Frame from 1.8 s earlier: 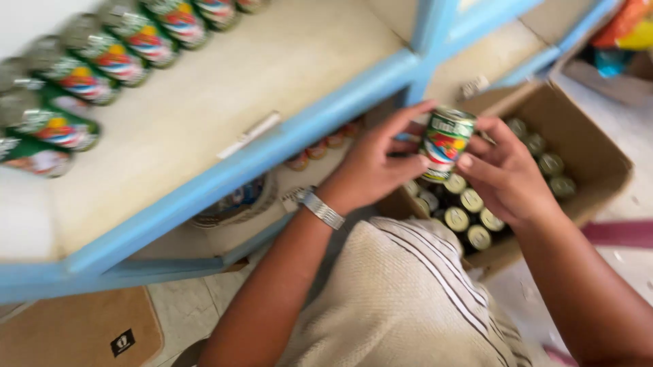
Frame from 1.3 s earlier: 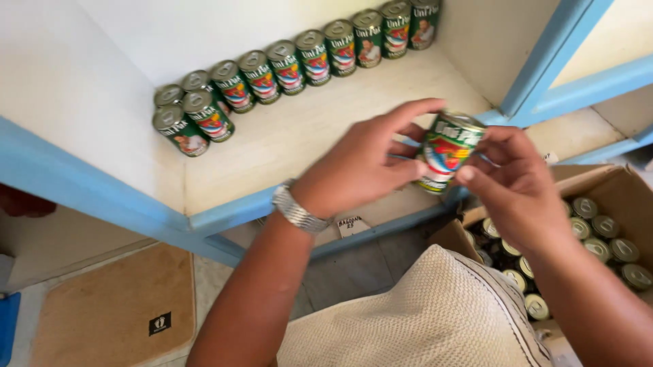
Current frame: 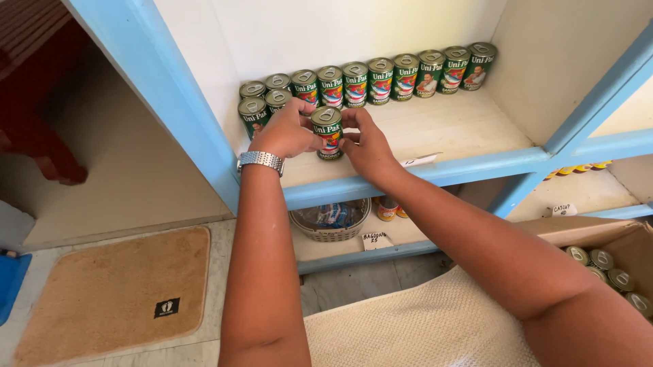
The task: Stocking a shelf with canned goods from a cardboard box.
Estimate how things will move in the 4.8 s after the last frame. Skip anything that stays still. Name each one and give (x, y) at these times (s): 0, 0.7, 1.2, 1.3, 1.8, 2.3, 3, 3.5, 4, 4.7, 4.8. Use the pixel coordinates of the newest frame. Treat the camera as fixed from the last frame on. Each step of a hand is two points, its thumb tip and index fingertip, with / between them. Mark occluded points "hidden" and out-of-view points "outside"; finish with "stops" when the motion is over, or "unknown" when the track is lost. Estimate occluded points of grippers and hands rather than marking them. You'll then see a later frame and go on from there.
green Uni-Pak sardine can: (328, 134) (316, 125) (310, 116) (310, 116) (307, 112) (306, 112) (287, 110) stops
green Uni-Pak sardine can: hidden hidden hidden hidden hidden hidden hidden hidden (516, 268) (524, 263) (531, 263)
left hand: (323, 145)/(313, 112) (315, 139)/(293, 113) (311, 143)/(302, 129) (310, 144)/(301, 127) (310, 153)/(299, 129) (321, 153)/(307, 133) (337, 133)/(335, 114) (515, 245)/(528, 230) (509, 274)/(528, 266) (503, 274)/(524, 248) (506, 274)/(531, 242)
right hand: (341, 142)/(342, 115) (322, 140)/(333, 107) (324, 140)/(317, 126) (327, 141)/(316, 126) (326, 148)/(317, 120) (322, 151)/(315, 117) (350, 148)/(343, 105) (550, 211)/(544, 204) (525, 283)/(528, 258) (517, 272)/(527, 257) (529, 264)/(530, 255)

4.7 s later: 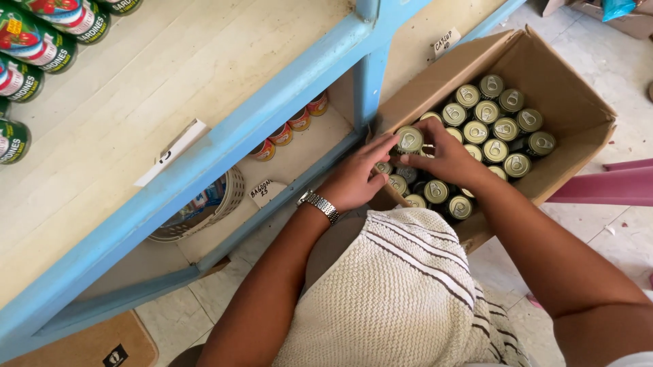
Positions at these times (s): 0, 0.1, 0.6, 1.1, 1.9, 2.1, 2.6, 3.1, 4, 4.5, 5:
green Uni-Pak sardine can: (408, 144) (410, 150) (400, 152) (384, 130) (66, 89) (65, 102) (44, 111) (48, 112) (6, 112) stops
left hand: (387, 178)/(398, 136) (389, 177)/(401, 128) (396, 150)/(387, 127) (371, 141)/(348, 93) outside outside outside outside outside outside outside
right hand: (404, 159)/(412, 131) (410, 150)/(412, 131) (409, 160)/(405, 125) (411, 137)/(399, 89) (90, 127)/(26, 55) (75, 134)/(26, 82) (55, 141)/(19, 104) (69, 127)/(63, 126) (54, 154)/(14, 142) (51, 152)/(17, 137) (30, 121)/(13, 108)

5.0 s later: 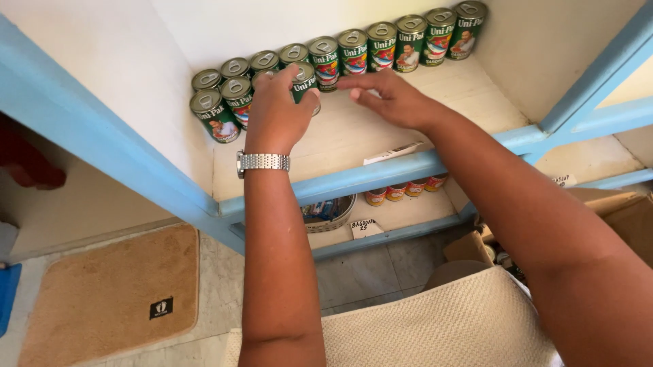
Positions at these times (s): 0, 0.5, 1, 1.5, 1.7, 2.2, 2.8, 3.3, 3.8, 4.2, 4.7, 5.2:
green Uni-Pak sardine can: (304, 87) (287, 75) stops
green Uni-Pak sardine can: hidden hidden (532, 259) (533, 242) (524, 229) (513, 233) (539, 174) (436, 90) (348, 85) (339, 91) (332, 87) (315, 78)
left hand: (316, 91)/(294, 68) (529, 173)/(556, 141) (514, 253)/(534, 242) (509, 254)/(526, 231) (506, 252)/(517, 217) (510, 231)/(504, 208) (534, 180)/(534, 133) (434, 101)/(430, 44) (344, 93)/(331, 53) (338, 100)/(321, 67) (321, 90)/(320, 67) (292, 87)/(307, 63)
right hand: (351, 95)/(337, 86) (540, 160)/(524, 151) (530, 273)/(526, 242) (523, 254)/(529, 226) (521, 239)/(536, 215) (526, 218)/(528, 215) (560, 190)/(580, 143) (459, 103)/(469, 52) (364, 87)/(357, 53) (354, 99)/(344, 68) (349, 114)/(350, 104) (343, 107)/(327, 94)

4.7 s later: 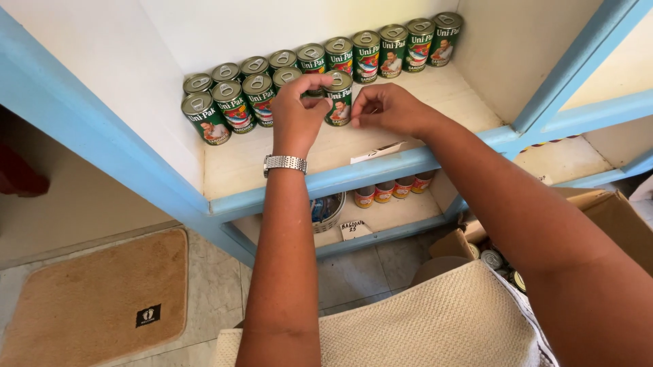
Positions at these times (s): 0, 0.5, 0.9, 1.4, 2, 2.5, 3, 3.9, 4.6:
green Uni-Pak sardine can: (338, 98) (322, 89) (323, 89) (320, 82) stops
left hand: (329, 100)/(329, 78) (302, 96)/(318, 74) (300, 96)/(317, 75) (302, 100)/(318, 70) (301, 102)/(321, 75) (301, 98)/(319, 72) (310, 98)/(314, 61) (467, 226)/(493, 231) (456, 243)/(474, 251)
right hand: (355, 123)/(355, 114) (350, 117)/(334, 104) (345, 116)/(334, 113) (342, 121)/(329, 110) (345, 114)/(330, 101) (349, 121)/(328, 102) (369, 102)/(355, 70) (520, 236)/(513, 221) (470, 280)/(479, 243)

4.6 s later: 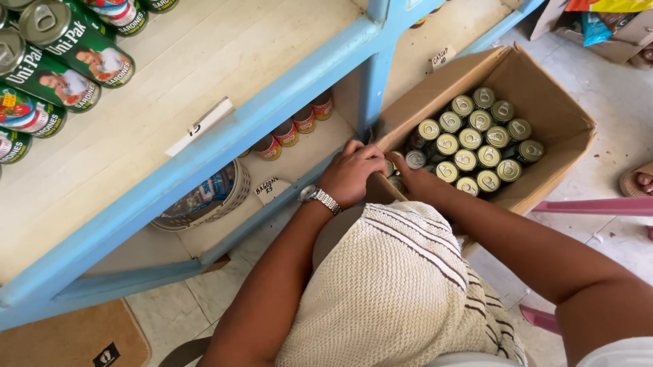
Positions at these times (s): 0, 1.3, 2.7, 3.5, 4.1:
green Uni-Pak sardine can: hidden (402, 150) (191, 11) (129, 37) (120, 32)
left hand: (362, 175)/(382, 175) (388, 169)/(385, 144) (201, 72)/outside (144, 68)/(77, 37) (148, 67)/(83, 22)
right hand: (392, 198)/(391, 155) (417, 138)/(420, 121) outside (161, 41)/outside (169, 61)/outside

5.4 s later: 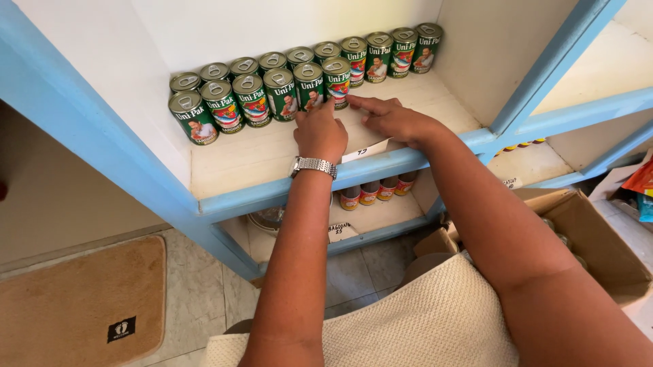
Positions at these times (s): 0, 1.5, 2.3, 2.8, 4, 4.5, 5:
green Uni-Pak sardine can: hidden (507, 285) (502, 255) (501, 245) (510, 151) (449, 107) (378, 96)
left hand: (337, 122)/(333, 99) (482, 258)/(504, 246) (472, 259)/(489, 238) (485, 259)/(490, 232) (485, 171)/(491, 136) (434, 133)/(429, 96) (364, 100)/(357, 92)
right hand: (365, 123)/(346, 97) (518, 300)/(499, 267) (506, 272)/(502, 244) (520, 245)/(529, 239) (527, 161)/(544, 143) (468, 112)/(476, 89) (393, 99)/(393, 76)

